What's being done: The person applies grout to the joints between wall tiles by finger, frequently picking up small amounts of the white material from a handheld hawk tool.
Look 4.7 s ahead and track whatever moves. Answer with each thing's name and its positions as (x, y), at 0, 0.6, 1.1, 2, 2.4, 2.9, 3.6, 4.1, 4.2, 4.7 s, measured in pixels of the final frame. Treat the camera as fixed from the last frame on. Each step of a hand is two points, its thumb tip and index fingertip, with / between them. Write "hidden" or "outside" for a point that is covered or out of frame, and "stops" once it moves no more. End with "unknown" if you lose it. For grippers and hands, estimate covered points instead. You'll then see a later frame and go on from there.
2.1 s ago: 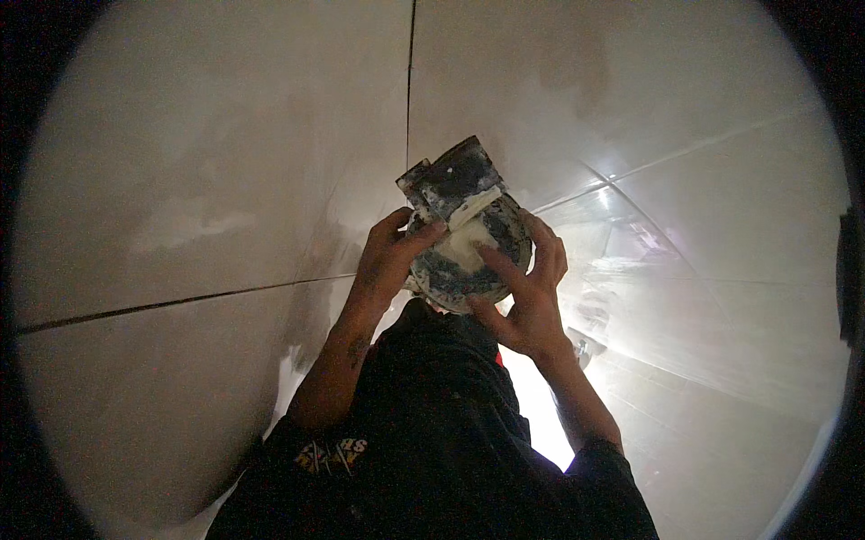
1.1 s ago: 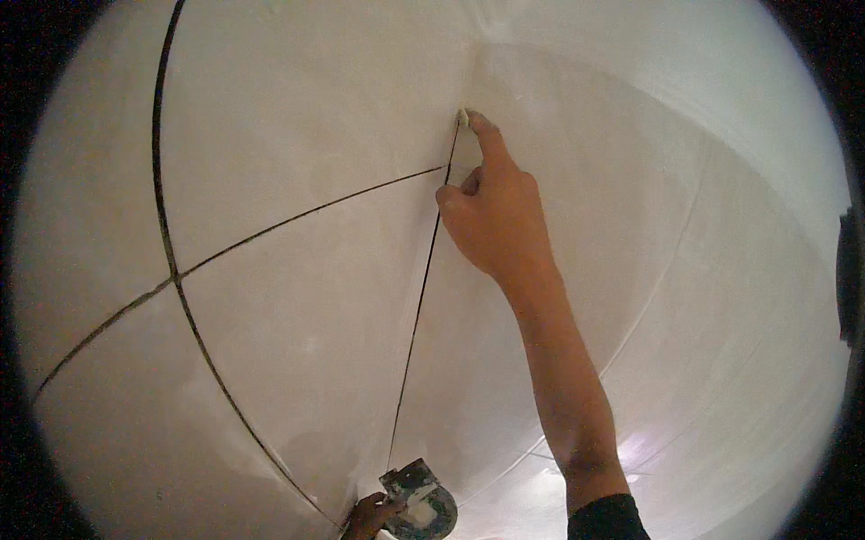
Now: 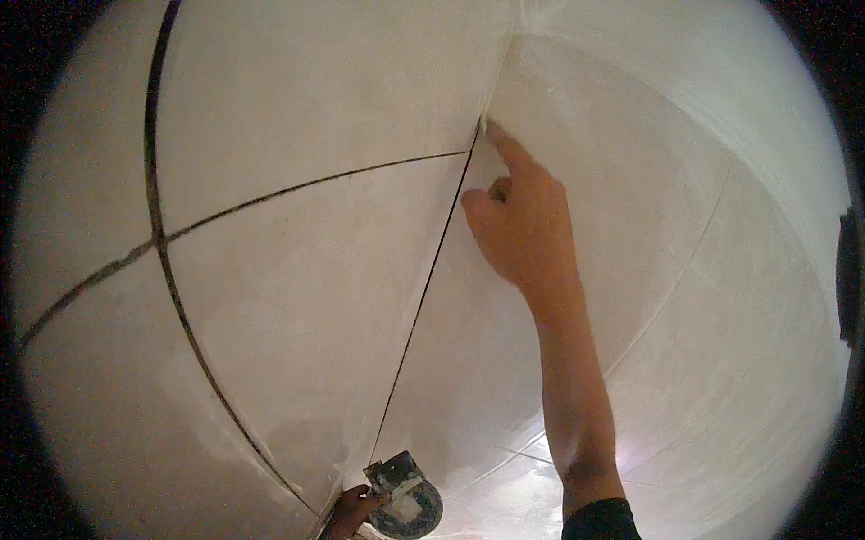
round grout hawk with scraper: (404, 497) (447, 482) (452, 482) (449, 475) (447, 482) (466, 466) (474, 446) (432, 491) (440, 498) (446, 510)
left hand: (391, 494)/(381, 494) (434, 481)/(417, 481) (437, 482)/(420, 483) (435, 473)/(419, 480) (432, 478)/(416, 479) (451, 456)/(435, 451) (454, 439)/(442, 440) (419, 486)/(402, 488) (423, 495)/(405, 497) (428, 510)/(409, 511)
right hand: (475, 193)/(500, 130) (575, 156)/(594, 113) (585, 159)/(595, 105) (577, 171)/(588, 115) (563, 195)/(582, 145) (586, 208)/(591, 157) (488, 496)/(492, 459) (634, 292)/(645, 203) (625, 169)/(640, 111) (606, 129)/(615, 74)

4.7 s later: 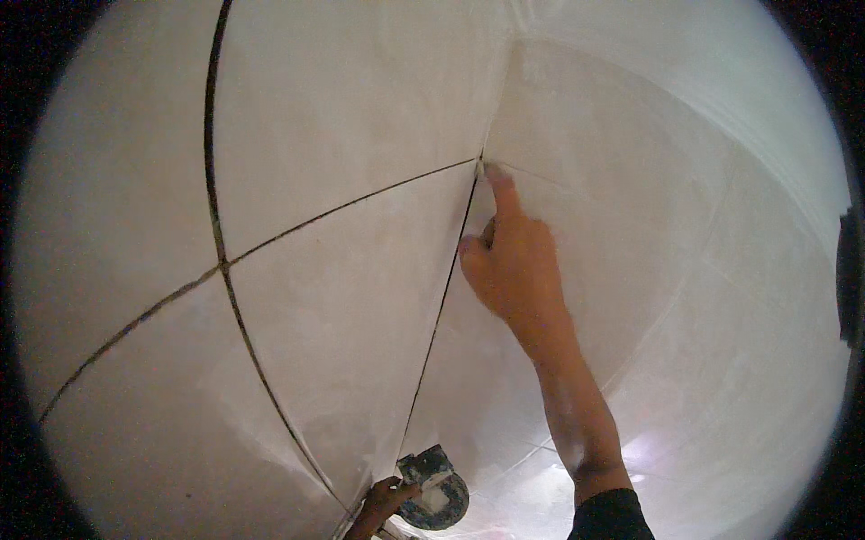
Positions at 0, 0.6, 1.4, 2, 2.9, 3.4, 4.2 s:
left hand: (416, 489)/(407, 491) (412, 487)/(403, 489) (411, 484)/(404, 489) (412, 488)/(402, 492) (409, 483)/(400, 488) (411, 487)/(402, 489) (397, 484)/(396, 487)
right hand: (480, 235)/(497, 168) (458, 228)/(481, 158) (460, 213)/(484, 140) (462, 233)/(478, 158) (472, 192)/(490, 124) (468, 184)/(488, 122) (480, 139)/(499, 65)

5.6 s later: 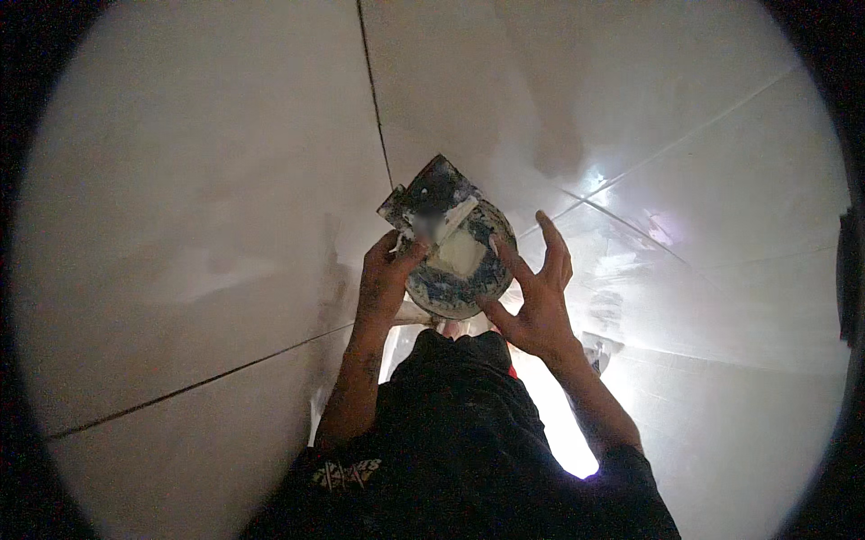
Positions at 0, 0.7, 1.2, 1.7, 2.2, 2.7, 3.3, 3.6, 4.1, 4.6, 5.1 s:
round grout hawk with scraper: (451, 242) (450, 246) (457, 256) (452, 263) (457, 269) stops
left hand: (426, 239)/(421, 232) (426, 248)/(422, 253) (439, 261)/(433, 262) (438, 262)/(435, 269) (439, 269)/(437, 276) (443, 274)/(442, 276) (444, 274)/(438, 278) (429, 280)/(426, 268) (442, 274)/(441, 270) stops
right hand: (480, 297)/(494, 247) (474, 287)/(484, 262) (495, 280)/(488, 245) (449, 143)/(463, 92) (484, 89)/(500, 16) (467, 107)/(467, 32) (453, 103)/(454, 21) (464, 47)/outside (486, 73)/outside (478, 35)/outside (459, 138)/(444, 63)

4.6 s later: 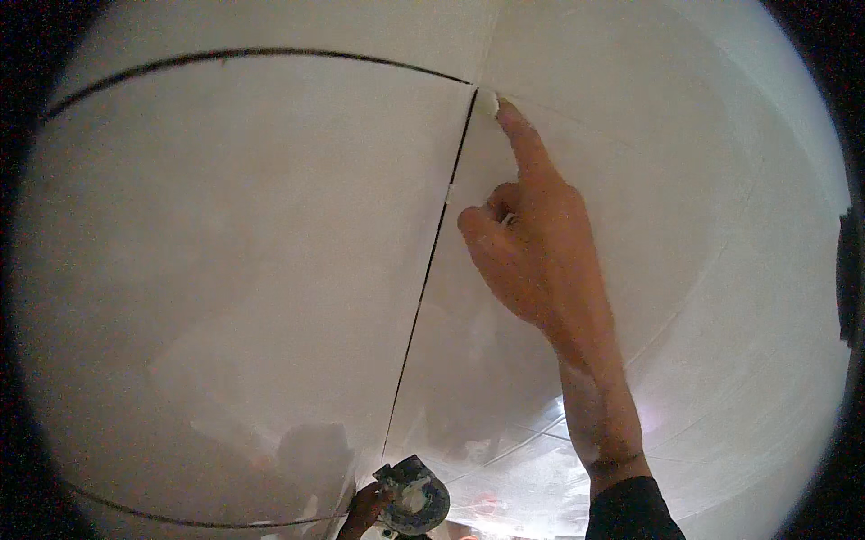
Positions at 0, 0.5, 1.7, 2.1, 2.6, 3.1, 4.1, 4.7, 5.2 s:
round grout hawk with scraper: (412, 497) (414, 497) (419, 489) (417, 490) (417, 492) (414, 492) (422, 478) (395, 483) (394, 483)
left hand: (390, 495)/(390, 486) (394, 494)/(394, 482) (397, 489)/(398, 479) (396, 488)/(399, 480) (398, 493)/(401, 482) (381, 489)/(388, 479) (391, 472)/(405, 478) (367, 484)/(376, 481) (365, 483)/(374, 487)
right hand: (484, 217)/(506, 114) (443, 341)/(448, 254) (438, 279)/(465, 180) (439, 299)/(468, 201) (432, 305)/(456, 209) (449, 473)/(438, 441) (431, 513)/(430, 491) (387, 350)/(399, 281) (385, 340)/(399, 263)

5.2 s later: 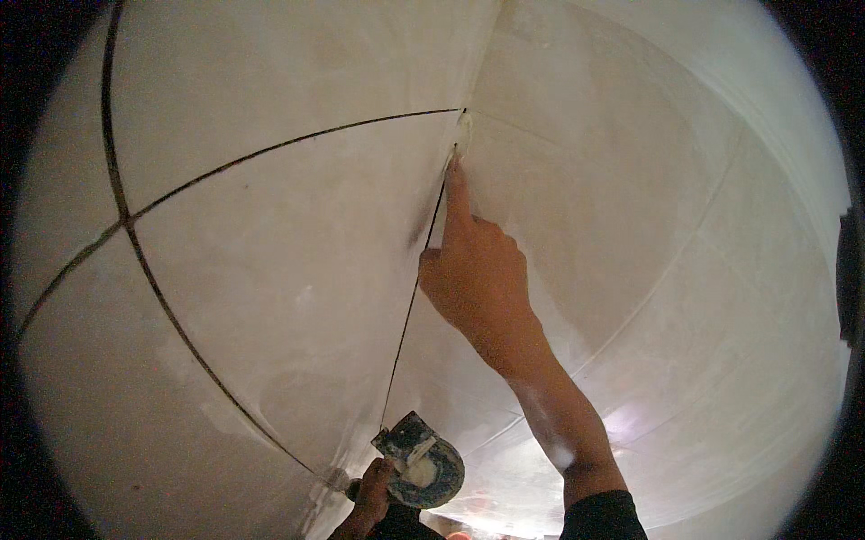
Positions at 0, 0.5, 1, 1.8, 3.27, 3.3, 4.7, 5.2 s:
round grout hawk with scraper: (419, 462) (419, 465) (420, 462) (419, 462) (421, 462) (419, 463) (408, 458) (390, 458)
left hand: (386, 461)/(395, 467) (388, 460)/(397, 467) (386, 457)/(396, 468) (387, 459)/(399, 465) (388, 458)/(401, 462) (386, 459)/(400, 462) (364, 457)/(379, 454) (359, 453)/(376, 457)
right hand: (445, 254)/(466, 167) (451, 240)/(466, 153) (460, 194)/(482, 118) (473, 194)/(490, 111) (466, 193)/(474, 120) (465, 204)/(471, 129) (416, 490)/(421, 451) (375, 513)/(398, 472)

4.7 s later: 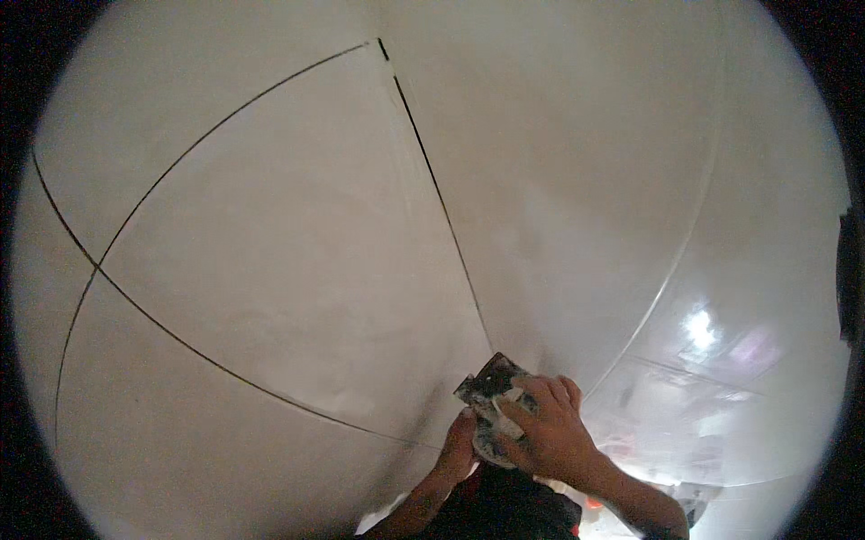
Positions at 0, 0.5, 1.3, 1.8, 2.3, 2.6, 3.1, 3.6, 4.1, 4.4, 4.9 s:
round grout hawk with scraper: (500, 408) (492, 410) (505, 413) (503, 413) (517, 416) (515, 416) stops
left hand: (466, 412)/(485, 407) (463, 409)/(484, 411) (479, 414)/(500, 414) (484, 416)/(499, 420) (481, 412)/(501, 415) (480, 415)/(500, 417) (481, 415)/(501, 416) (476, 415)/(494, 414) stops
right hand: (493, 440)/(497, 400) (472, 466)/(497, 423) (492, 451)/(507, 434) (501, 442)/(507, 417) (380, 129)/(369, 51) (394, 154)/(382, 75) (408, 146)/(377, 69) (406, 197)/(387, 114) (397, 195)/(373, 115) (401, 178)/(372, 96) (380, 80)/(347, 24)

